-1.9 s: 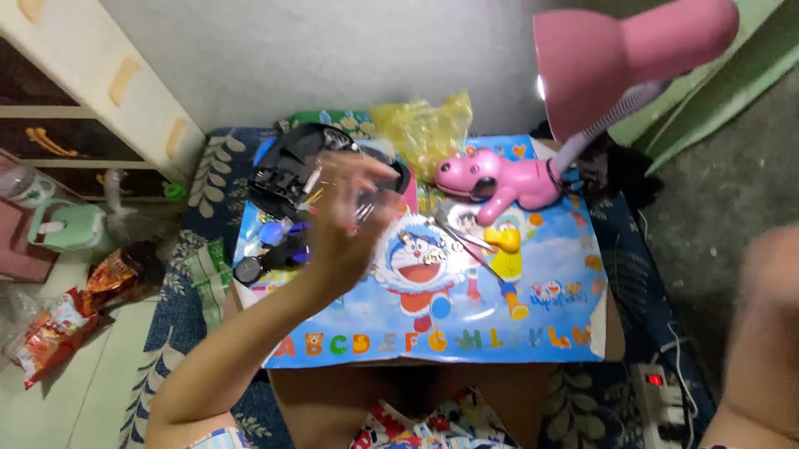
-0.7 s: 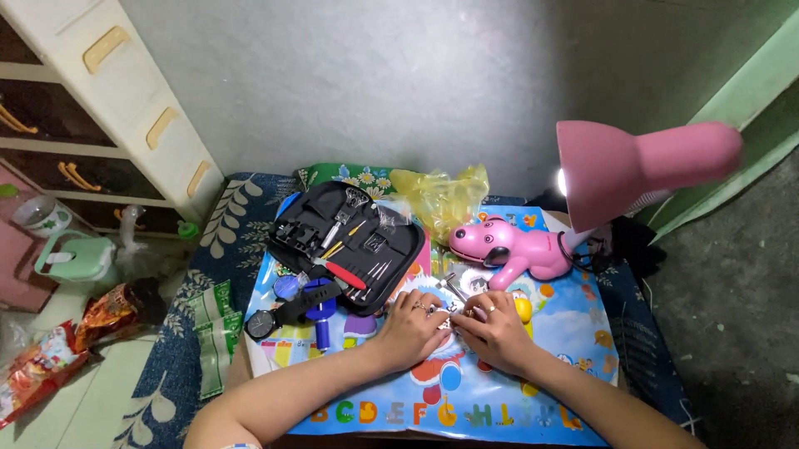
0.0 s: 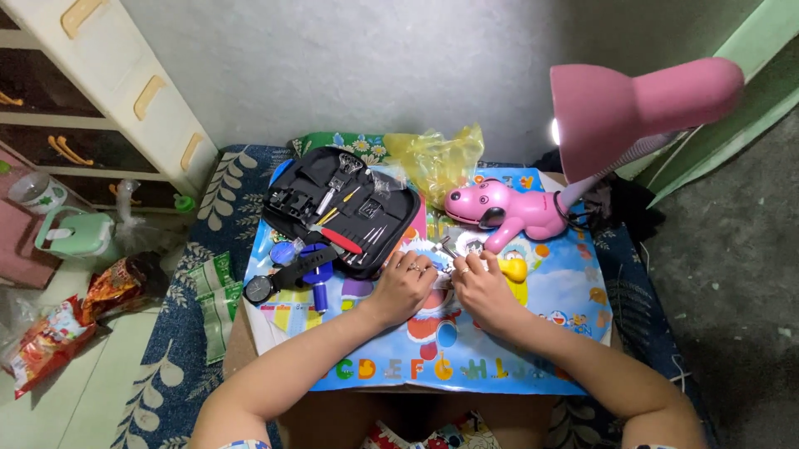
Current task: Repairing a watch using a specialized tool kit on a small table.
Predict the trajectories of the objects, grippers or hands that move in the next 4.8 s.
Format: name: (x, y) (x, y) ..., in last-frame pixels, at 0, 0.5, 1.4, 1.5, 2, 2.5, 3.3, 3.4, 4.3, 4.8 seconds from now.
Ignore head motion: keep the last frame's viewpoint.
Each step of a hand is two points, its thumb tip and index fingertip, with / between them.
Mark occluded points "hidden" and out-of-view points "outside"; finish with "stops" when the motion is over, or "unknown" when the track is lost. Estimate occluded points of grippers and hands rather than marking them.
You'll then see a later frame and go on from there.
silver metal watch band: (446, 271) (445, 272) (443, 274) (442, 275) (438, 287) (435, 280) (431, 275) (431, 275) (432, 275) (436, 280)
left hand: (436, 275)/(430, 275) (442, 278)/(437, 278) (438, 285)/(437, 280) (437, 284)/(433, 282) (415, 264)/(424, 258) (429, 273)/(419, 266) (424, 268)/(411, 266) (419, 267)/(410, 262) (426, 267)/(422, 265) (436, 277)/(436, 270)
right hand: (467, 281)/(457, 272) (463, 287)/(457, 271) (446, 276)/(446, 273) (448, 274)/(444, 268) (458, 274)/(452, 269) (446, 277)/(440, 273) (435, 287)/(433, 283) (437, 292)/(433, 286) (444, 298)/(434, 286) (438, 289)/(434, 285)

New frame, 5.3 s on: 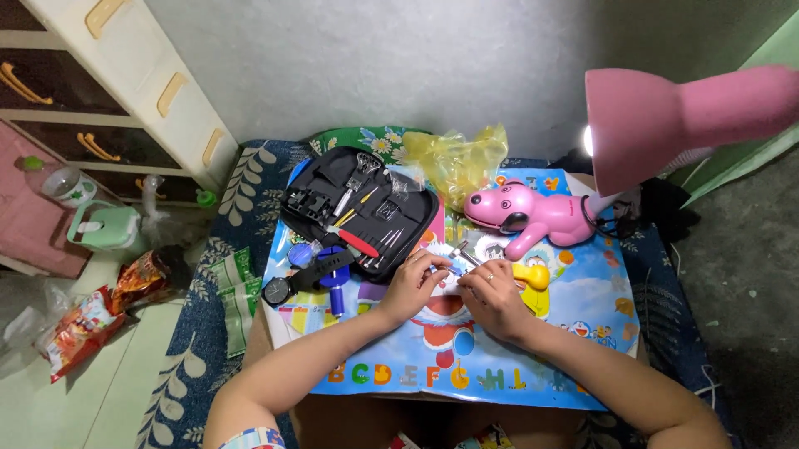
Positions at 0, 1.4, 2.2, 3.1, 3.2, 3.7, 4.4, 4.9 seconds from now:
left hand: (448, 273)/(451, 267) (451, 291)/(450, 264) stops
right hand: (457, 285)/(454, 283) (455, 294)/(451, 282) (485, 259)/(483, 249) (474, 265)/(473, 267) (473, 264)/(471, 264) (473, 265)/(470, 266) (461, 287)/(447, 286) (458, 280)/(447, 279)

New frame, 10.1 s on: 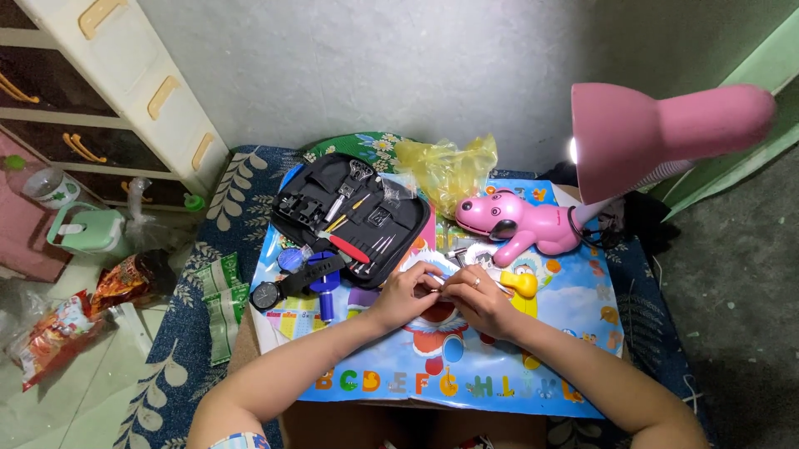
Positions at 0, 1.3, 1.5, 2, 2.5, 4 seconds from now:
silver metal watch band: (439, 288) (442, 293) (439, 290) (459, 290) (461, 295) (464, 300)
left hand: (438, 297)/(443, 278) (440, 296)/(441, 277) (437, 295)/(439, 275) (452, 285)/(455, 266) (452, 291)/(442, 279) (452, 296)/(446, 280)
right hand: (449, 293)/(441, 295) (454, 291)/(446, 287) (449, 291)/(441, 288) (470, 290)/(465, 281) (460, 290)/(457, 288) (468, 291)/(465, 290)

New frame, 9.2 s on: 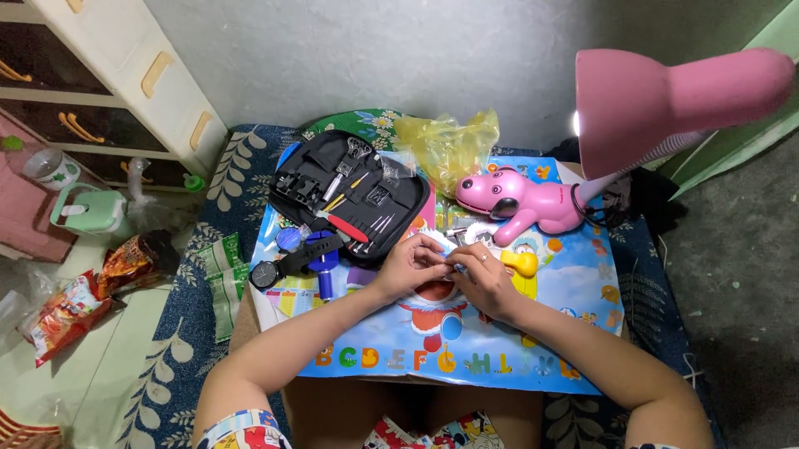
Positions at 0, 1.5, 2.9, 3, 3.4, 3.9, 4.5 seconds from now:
right hand: (449, 270)/(445, 260) (446, 272)/(443, 260) outside/(469, 410) outside/(461, 417) outside/(473, 431) outside outside

